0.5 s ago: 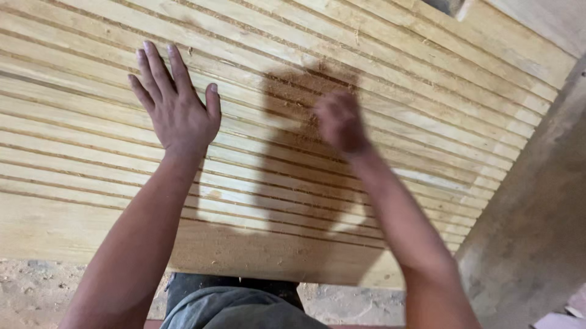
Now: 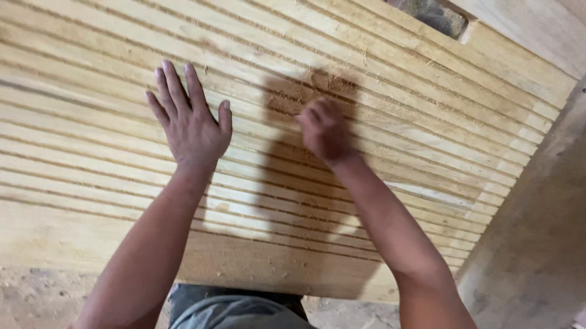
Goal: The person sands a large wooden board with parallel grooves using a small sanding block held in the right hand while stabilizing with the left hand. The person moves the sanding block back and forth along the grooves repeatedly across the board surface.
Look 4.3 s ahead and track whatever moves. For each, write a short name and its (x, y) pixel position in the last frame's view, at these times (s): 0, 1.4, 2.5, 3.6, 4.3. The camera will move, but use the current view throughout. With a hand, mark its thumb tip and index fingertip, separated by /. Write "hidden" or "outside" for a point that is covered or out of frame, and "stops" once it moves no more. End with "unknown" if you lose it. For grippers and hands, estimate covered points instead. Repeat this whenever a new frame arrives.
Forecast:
small sanding block: (304, 115) (294, 103) (335, 126) (306, 111) (341, 126)
right hand: (304, 114)/(309, 121) (297, 114)/(300, 118) (331, 121)/(333, 127) (303, 114)/(308, 125) (332, 123)/(335, 129)

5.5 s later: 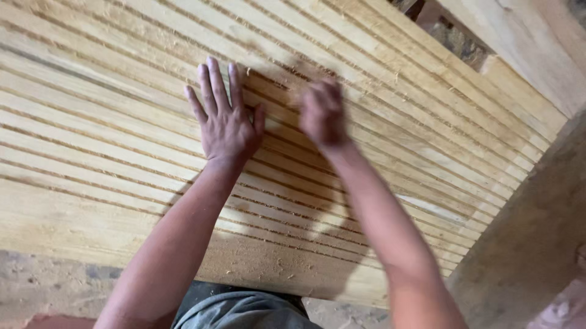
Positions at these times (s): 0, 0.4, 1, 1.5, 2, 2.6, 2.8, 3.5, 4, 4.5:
small sanding block: (305, 95) (366, 126) (295, 101) (231, 64) (162, 19) outside (216, 50) (270, 70) (310, 93) (376, 123)
left hand: (260, 105)/(228, 63) (259, 101)/(225, 61) (113, 67)/(63, 35) (92, 56)/(32, 19) (93, 56)/(33, 21) (105, 61)/(46, 24) (100, 60)/(39, 26) (99, 52)/(35, 17) (91, 49)/(26, 13) (106, 54)/(37, 4)
right hand: (306, 96)/(305, 97) (362, 123)/(364, 127) (286, 103)/(290, 103) (227, 63)/(229, 62) (164, 22)/(161, 17) outside (210, 55)/(215, 57) (263, 66)/(260, 70) (298, 86)/(297, 88) (371, 120)/(365, 121)

